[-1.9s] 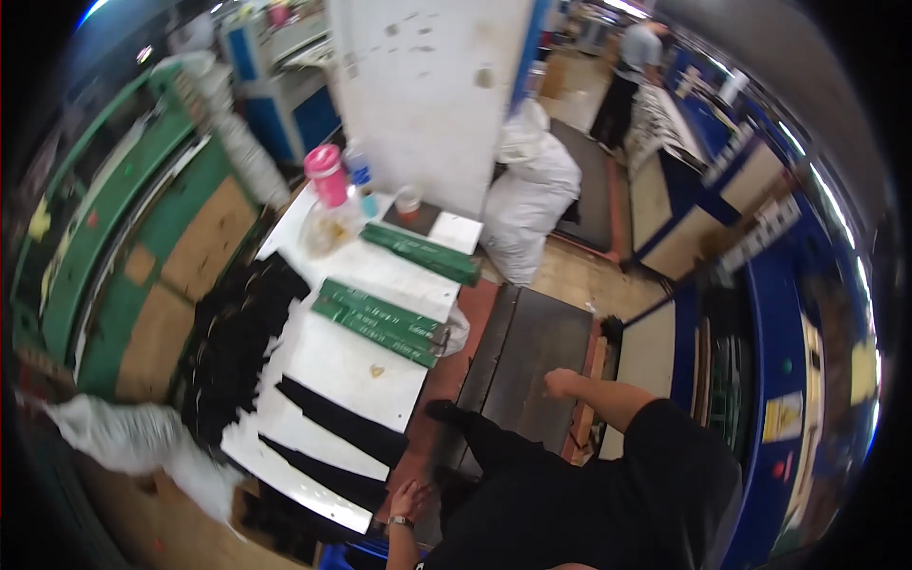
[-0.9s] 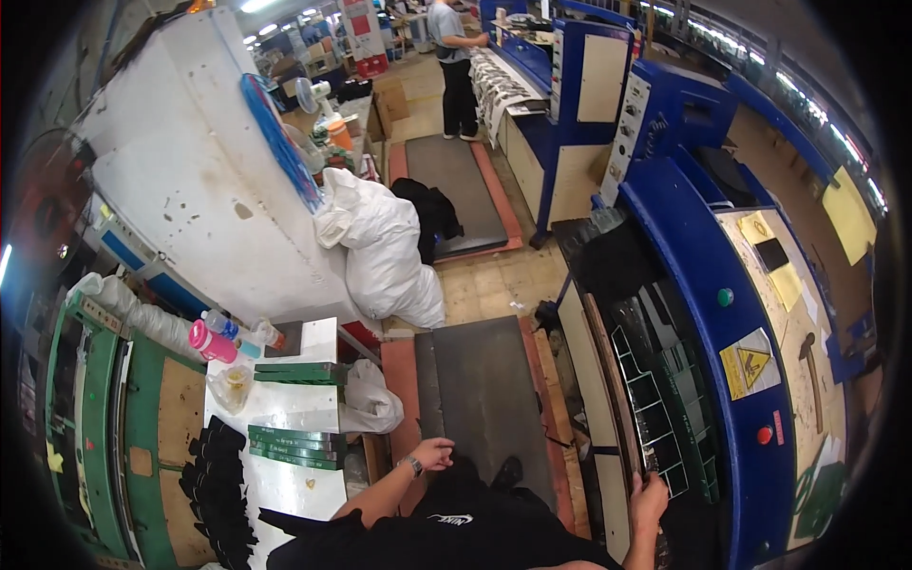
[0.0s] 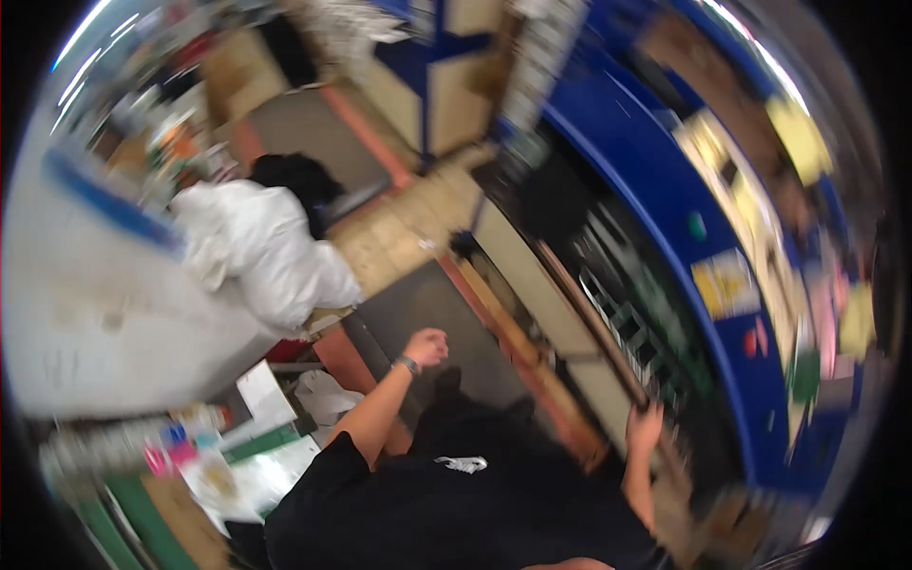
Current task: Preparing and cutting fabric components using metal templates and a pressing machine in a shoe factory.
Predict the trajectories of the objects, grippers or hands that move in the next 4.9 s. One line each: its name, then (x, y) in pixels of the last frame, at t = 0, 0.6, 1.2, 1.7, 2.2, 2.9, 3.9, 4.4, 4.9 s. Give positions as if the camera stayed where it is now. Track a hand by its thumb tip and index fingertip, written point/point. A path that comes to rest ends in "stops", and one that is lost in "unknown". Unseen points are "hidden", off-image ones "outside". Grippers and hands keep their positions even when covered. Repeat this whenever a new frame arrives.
green ladder-shaped cutting die: (648, 306) (648, 306) (632, 349) (625, 355) (625, 355) (627, 355) (627, 354) (609, 360) (601, 382)
large black fabric sheet: (613, 271) (613, 271) (613, 271) (613, 271) (647, 352) (645, 355) (681, 336) stops
sliding press table with wooden front edge: (606, 313) (609, 350) (600, 362) stops
left hand: (444, 338)/(446, 334) (539, 291)/(543, 284) (569, 301)/(569, 297) (567, 311)/(567, 309) (510, 220)/(511, 216) (536, 243)/(534, 239) (558, 277)/(559, 273) stops
right hand: (635, 410)/(654, 402) (611, 431)/(626, 429) (670, 395)/(680, 382) (661, 397)/(678, 374) (692, 429)/(697, 427) (666, 398)/(683, 382) (647, 391)/(672, 366) (631, 396)/(657, 369) (626, 422)/(657, 394)

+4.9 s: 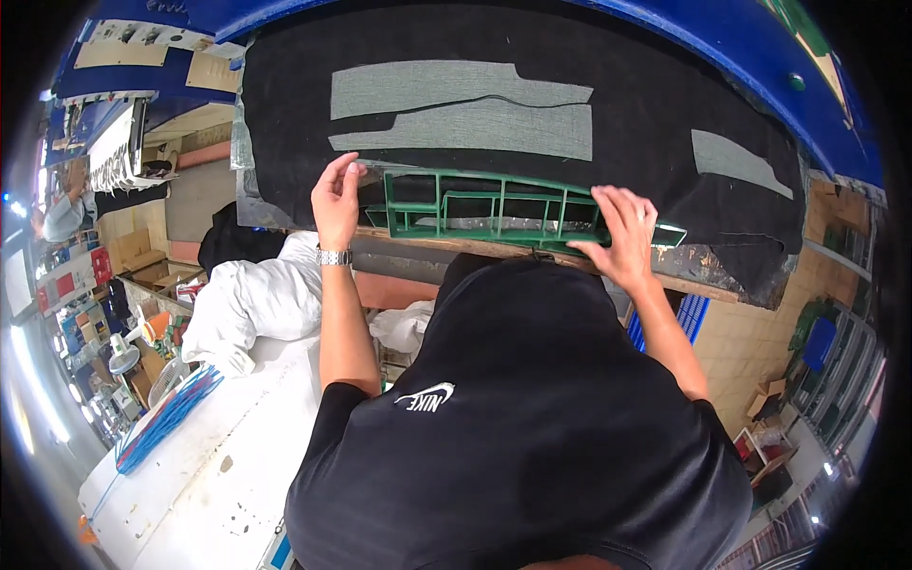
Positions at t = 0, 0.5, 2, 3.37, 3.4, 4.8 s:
green ladder-shaped cutting die: (520, 209) (529, 227) (538, 237) stops
large black fabric sheet: (513, 128) (513, 128) (496, 114) (560, 153) (560, 153) (543, 154)
left hand: (356, 167)/(358, 156) (359, 162)/(361, 153) (263, 225)/(253, 239) (662, 232)/(672, 202) (660, 232)/(670, 208) (501, 169)/(506, 155)
right hand: (579, 243)/(596, 189) (581, 266)/(596, 218) (687, 225)/(700, 237) (789, 217)/(795, 224) (789, 219)/(795, 226) (660, 242)/(666, 231)

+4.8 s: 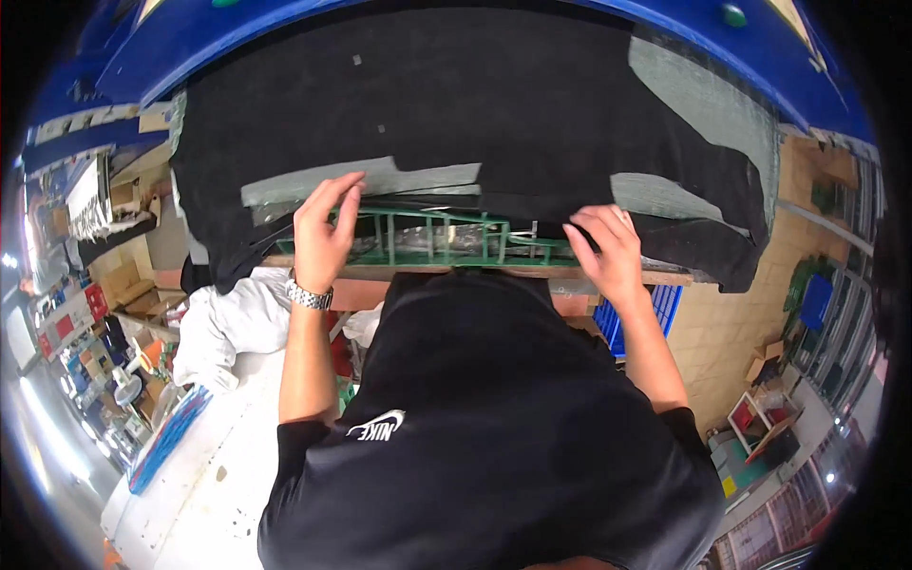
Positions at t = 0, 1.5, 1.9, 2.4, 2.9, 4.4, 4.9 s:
green ladder-shaped cutting die: (449, 238) (582, 119) (584, 121) (564, 115) (565, 122) (596, 140) (600, 139)
large black fabric sheet: (463, 128) (463, 128) (463, 128) (484, 157) (487, 160) (452, 112) (452, 112)
left hand: (360, 190)/(364, 174) (517, 199)/(509, 182) (481, 164)/(457, 141) (438, 120)/(424, 106) (432, 132)/(418, 117) (457, 194)/(449, 168) (468, 191)/(461, 165)
right hand: (569, 230)/(574, 218) (619, 149)/(624, 100) (723, 169)/(738, 156) (755, 192)/(759, 205) (750, 176)/(762, 175) (698, 174)/(714, 159) (703, 176)/(719, 158)

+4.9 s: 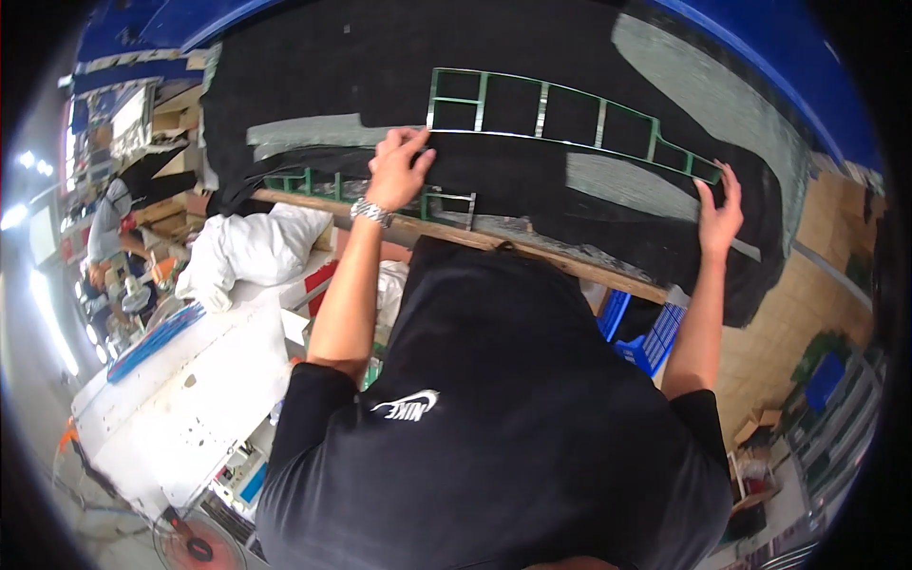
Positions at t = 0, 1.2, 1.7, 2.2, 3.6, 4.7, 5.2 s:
green ladder-shaped cutting die: (349, 192) (361, 188) (362, 184) (317, 203) (486, 49) stops
left hand: (427, 154)/(425, 130) (281, 154)/(282, 146) (275, 154)/(275, 144) (227, 168)/(230, 159) (348, 96)/(347, 86) (361, 90)/(355, 83) (362, 82)/(353, 78)
right hand: (700, 180)/(722, 163) (397, 219)/(391, 202) (382, 214)/(394, 211) (388, 241)/(411, 237) (611, 28)/(631, 39) (626, 18)/(632, 15) (616, 26)/(631, 20)

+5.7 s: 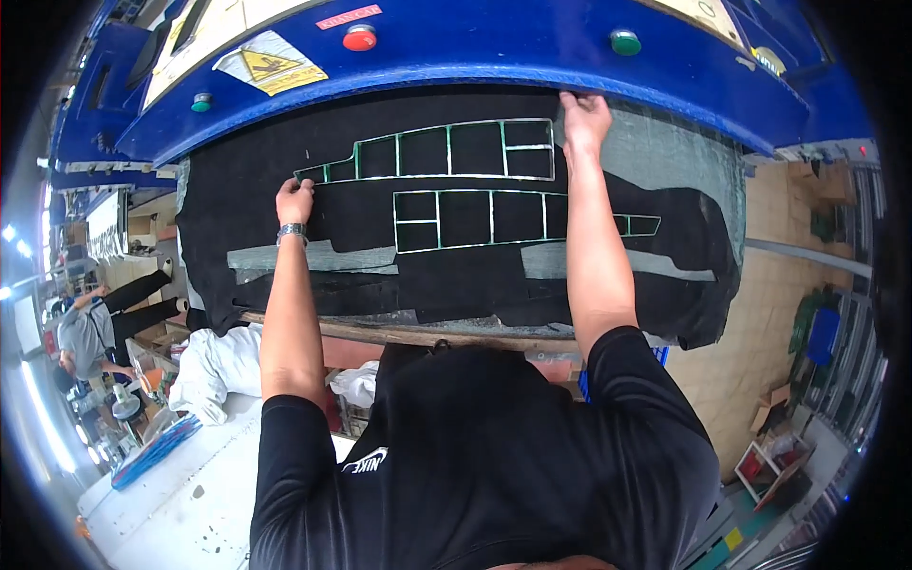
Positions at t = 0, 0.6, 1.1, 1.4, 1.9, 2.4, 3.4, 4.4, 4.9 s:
green ladder-shaped cutting die: (430, 152) (429, 164) (432, 165) (427, 167) (425, 167) stops
sliding press table with wooden front edge: (449, 242) (449, 242) (449, 242) (449, 242) (449, 242) (449, 242) (362, 195) (428, 187) (400, 150)
left hand: (308, 179)/(305, 180) (309, 192)/(302, 192) (307, 191)/(304, 191) (302, 195)/(300, 193) (294, 197)/(294, 193) (299, 215)/(297, 208) (380, 326)/(371, 309) (340, 239)/(331, 221) (356, 197)/(343, 181)
right hand: (564, 91)/(576, 88) (550, 162)/(556, 163) (551, 167)/(557, 166) (544, 172)/(551, 170) (541, 173)/(552, 177) (571, 177)/(580, 170) (307, 341)/(303, 332) (598, 123)/(594, 124) (533, 133)/(538, 145)

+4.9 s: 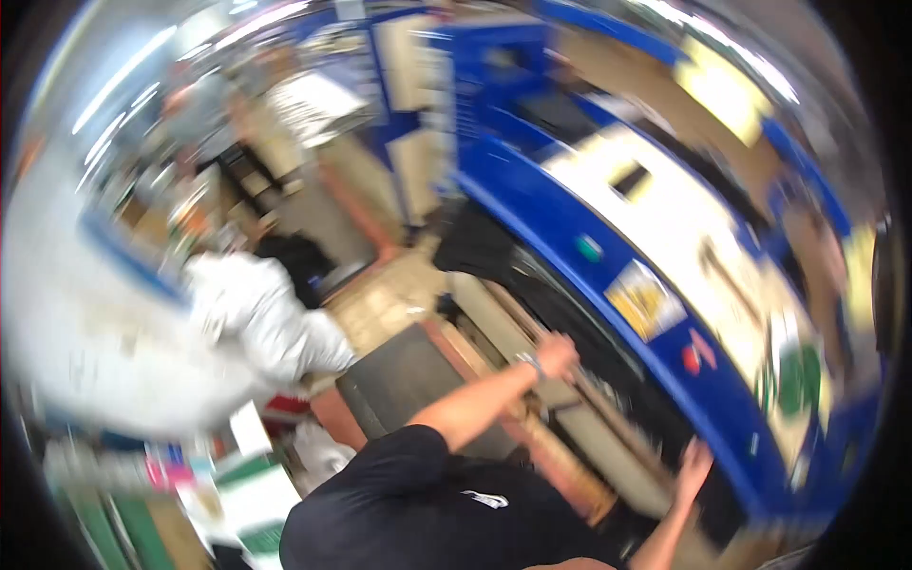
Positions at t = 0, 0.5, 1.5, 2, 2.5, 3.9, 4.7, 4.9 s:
green ladder-shaped cutting die: hidden hidden (619, 445) (614, 468) (613, 478) (607, 488) stops
sliding press table with wooden front edge: (591, 370) (575, 359) (497, 394) stops
long black cut fabric strip: hidden hidden hidden (593, 475) (538, 427) (426, 347) (438, 324) (438, 324)
left hand: (561, 377)/(561, 358) (585, 373)/(583, 357) (605, 417)/(602, 418) (598, 450)/(597, 458) (510, 393)/(504, 399) (353, 369)/(354, 357) (527, 379)/(534, 382) (565, 395)/(564, 397)
right hand: (689, 432)/(683, 440) (649, 448)/(660, 440) (613, 456)/(625, 445) (617, 481)/(621, 475) (618, 489)/(620, 483) (531, 322)/(537, 317) (616, 425)/(623, 403) (622, 407)/(623, 400)

